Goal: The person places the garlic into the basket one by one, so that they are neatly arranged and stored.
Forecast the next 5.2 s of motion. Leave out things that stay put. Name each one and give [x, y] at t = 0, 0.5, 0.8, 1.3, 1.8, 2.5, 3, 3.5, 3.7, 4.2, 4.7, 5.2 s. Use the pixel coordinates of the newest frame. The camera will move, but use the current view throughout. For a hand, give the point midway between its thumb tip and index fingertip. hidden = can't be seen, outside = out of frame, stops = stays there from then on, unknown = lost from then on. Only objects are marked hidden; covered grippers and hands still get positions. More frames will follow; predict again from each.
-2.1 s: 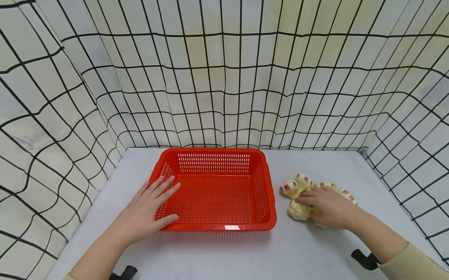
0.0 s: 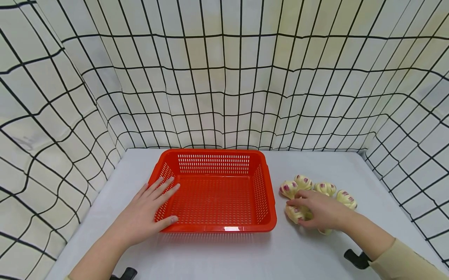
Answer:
garlic bulb: [295, 213] [296, 213] [299, 214] [298, 215] [297, 215] [298, 216] [299, 215] [299, 207] [298, 198] [292, 179] [277, 166] [254, 160]
right hand: [283, 213] [283, 214] [284, 214] [281, 217] [280, 216] [291, 213] [292, 209] [293, 201] [293, 193] [287, 172] [271, 158] [248, 151]

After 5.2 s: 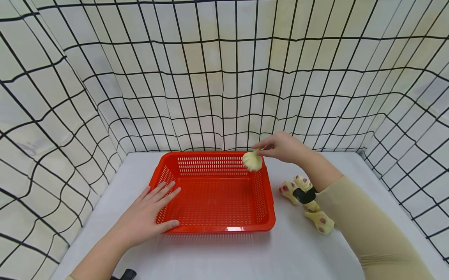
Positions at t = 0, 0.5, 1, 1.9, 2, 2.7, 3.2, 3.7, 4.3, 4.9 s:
garlic bulb: [252, 161] [244, 170] [243, 179] stops
right hand: [246, 153] [235, 161] [232, 172] [233, 172] [232, 172] [230, 172] [236, 166] [258, 169] [276, 184] [275, 188]

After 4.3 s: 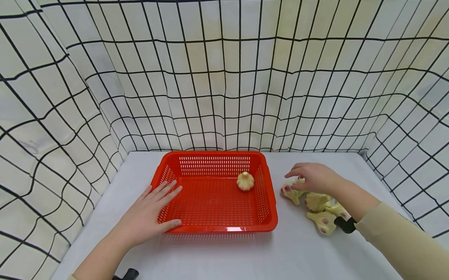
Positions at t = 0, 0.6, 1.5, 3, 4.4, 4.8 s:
right hand: [278, 184] [277, 188] [277, 193] [275, 200] [275, 199] [279, 200]

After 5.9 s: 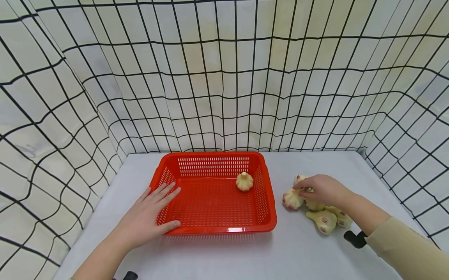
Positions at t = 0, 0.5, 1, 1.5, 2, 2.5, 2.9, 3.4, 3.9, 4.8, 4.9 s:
garlic bulb: [293, 199] [294, 193] [291, 178] [277, 168] [257, 174] [247, 184] [248, 195] stops
right hand: [288, 194] [286, 185] [284, 169] [270, 159] [249, 165] [237, 177] [236, 187] [238, 189] [238, 189] [240, 179] [242, 178]

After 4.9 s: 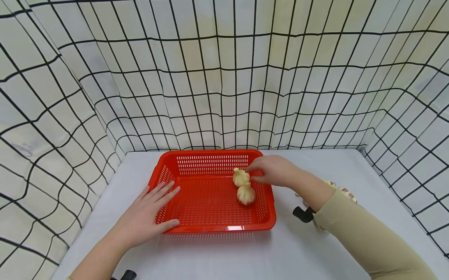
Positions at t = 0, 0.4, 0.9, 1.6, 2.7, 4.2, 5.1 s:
right hand: [241, 176] [254, 174] [277, 177] [290, 182] stops

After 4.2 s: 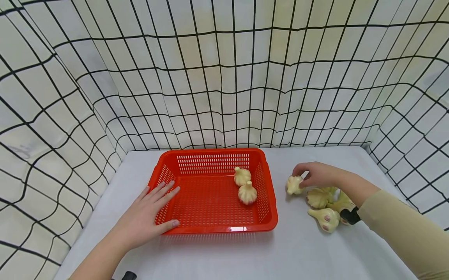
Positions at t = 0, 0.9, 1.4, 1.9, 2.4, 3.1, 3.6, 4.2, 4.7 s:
garlic bulb: [295, 185] [296, 183] [294, 184] [294, 184] [294, 184] [294, 184] [297, 181] [295, 172] [279, 168]
right hand: [286, 182] [289, 181] [290, 181] [291, 179] [286, 181] [287, 180] [289, 174] [287, 165] [273, 160]

